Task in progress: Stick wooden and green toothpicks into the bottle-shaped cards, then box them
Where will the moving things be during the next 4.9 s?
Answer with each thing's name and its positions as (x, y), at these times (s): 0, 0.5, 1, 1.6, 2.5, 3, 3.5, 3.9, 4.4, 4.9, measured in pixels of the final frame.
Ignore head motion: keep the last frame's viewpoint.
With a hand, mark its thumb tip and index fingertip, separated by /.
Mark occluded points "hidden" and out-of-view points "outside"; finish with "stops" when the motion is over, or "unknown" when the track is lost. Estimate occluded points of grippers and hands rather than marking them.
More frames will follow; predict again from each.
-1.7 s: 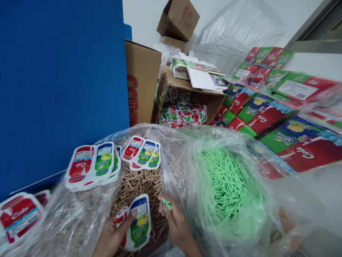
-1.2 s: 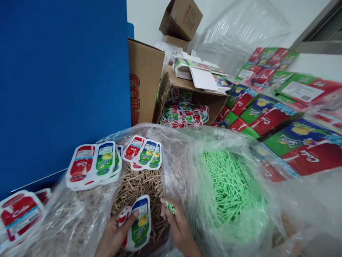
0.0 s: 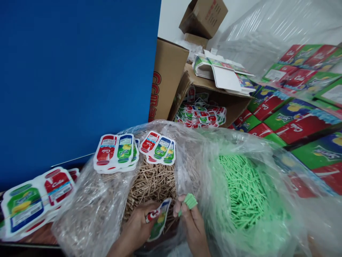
bottle-shaped Cola/Sprite card: (157, 218) (157, 222) (159, 227) (163, 238) (168, 224) (162, 219) (159, 221) (159, 219) (144, 211) (111, 163)
bunch of green toothpicks: (188, 203) (187, 204) (181, 204) (180, 203) (182, 201) (180, 203) (179, 201) hidden hidden hidden
left hand: (162, 211)/(162, 222) (162, 217)/(152, 224) (165, 221)/(157, 228) (169, 230)/(164, 233) (164, 220)/(162, 230) (164, 217)/(157, 223) (163, 218)/(156, 222) (162, 217)/(161, 217) (144, 209)/(143, 198) (90, 163)/(96, 161)
right hand: (185, 204)/(178, 199) (184, 203)/(179, 198) (179, 202)/(174, 202) (175, 203)/(168, 203) (178, 196)/(173, 197) (175, 201)/(169, 198) (174, 200)/(167, 198) (176, 217)/(169, 201) (146, 213)/(143, 206) (116, 159)/(118, 158)

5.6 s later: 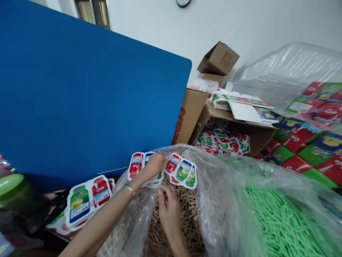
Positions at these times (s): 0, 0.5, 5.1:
bottle-shaped Cola/Sprite card: (178, 167) (178, 164) outside
left hand: (167, 159)/(167, 155) (177, 154)/(175, 150) (183, 233)/(186, 227)

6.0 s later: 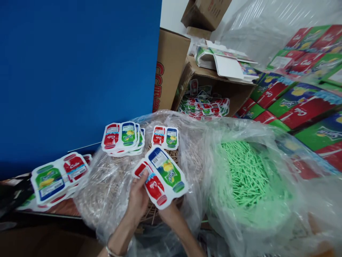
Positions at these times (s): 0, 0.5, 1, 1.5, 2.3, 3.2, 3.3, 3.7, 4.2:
bottle-shaped Cola/Sprite card: (160, 177) (138, 177) (141, 199) (129, 194) (136, 192) (147, 188) (148, 190) (154, 195) (161, 202)
bunch of wooden toothpicks: hidden hidden (170, 195) (167, 189) (174, 184) (176, 183) (177, 183) (182, 176) (168, 168)
left hand: (149, 169)/(148, 165) (133, 170)/(132, 163) (135, 191)/(134, 185) (127, 189)/(124, 181) (136, 188)/(130, 190) (144, 180)/(143, 184) (143, 180)/(143, 185) (154, 187)/(150, 190) (163, 192)/(161, 192)

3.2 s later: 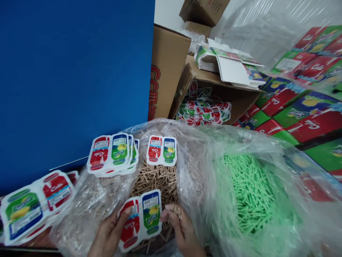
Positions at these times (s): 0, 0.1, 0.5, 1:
bottle-shaped Cola/Sprite card: (141, 219) (142, 222) (149, 226) (157, 236)
bunch of wooden toothpicks: (175, 213) (175, 212) (182, 205) (165, 198)
left hand: (137, 211)/(136, 212) (136, 210)/(136, 213) (149, 215)/(145, 219) (159, 223)/(156, 222)
right hand: (173, 213)/(164, 209) (173, 212)/(164, 208) (181, 204)/(172, 199) (161, 196)/(153, 200)

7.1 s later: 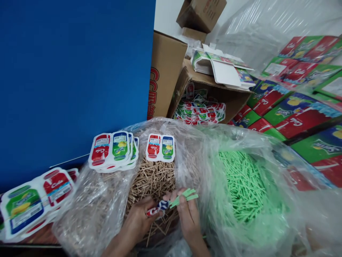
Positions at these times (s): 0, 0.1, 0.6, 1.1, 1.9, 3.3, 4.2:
bottle-shaped Cola/Sprite card: (158, 208) (159, 208) (156, 209) (157, 216) (158, 211) (149, 216) (150, 213)
bunch of green toothpicks: (184, 198) (187, 198) (179, 202) (174, 193) (175, 197) (167, 220) (168, 215)
left hand: (158, 209)/(154, 217) (159, 209)/(155, 218) (158, 208)/(158, 216) (151, 212)/(161, 213) (156, 212)/(155, 220) (159, 215)/(159, 221) (159, 214)/(159, 219)
right hand: (182, 196)/(175, 198) (183, 196)/(176, 198) (174, 201)/(165, 205) (170, 189)/(165, 193) (172, 195)/(166, 198) (163, 219)/(156, 215) (164, 215)/(158, 207)

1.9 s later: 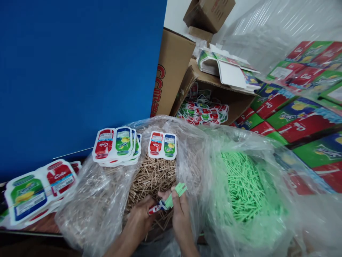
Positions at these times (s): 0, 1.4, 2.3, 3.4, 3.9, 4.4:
bottle-shaped Cola/Sprite card: (158, 207) (150, 210) (151, 209) (155, 211) (159, 213) (164, 216)
bunch of green toothpicks: (176, 194) (168, 215) (169, 211) hidden hidden hidden
left hand: (156, 207)/(156, 215) (160, 210)/(159, 216) (159, 210)/(159, 214) (160, 212)/(166, 213) unknown
right hand: (173, 191)/(167, 195) (164, 214)/(157, 210) (165, 211)/(159, 202) (166, 216)/(164, 200) (216, 210)/(214, 194) (246, 204)/(239, 199)

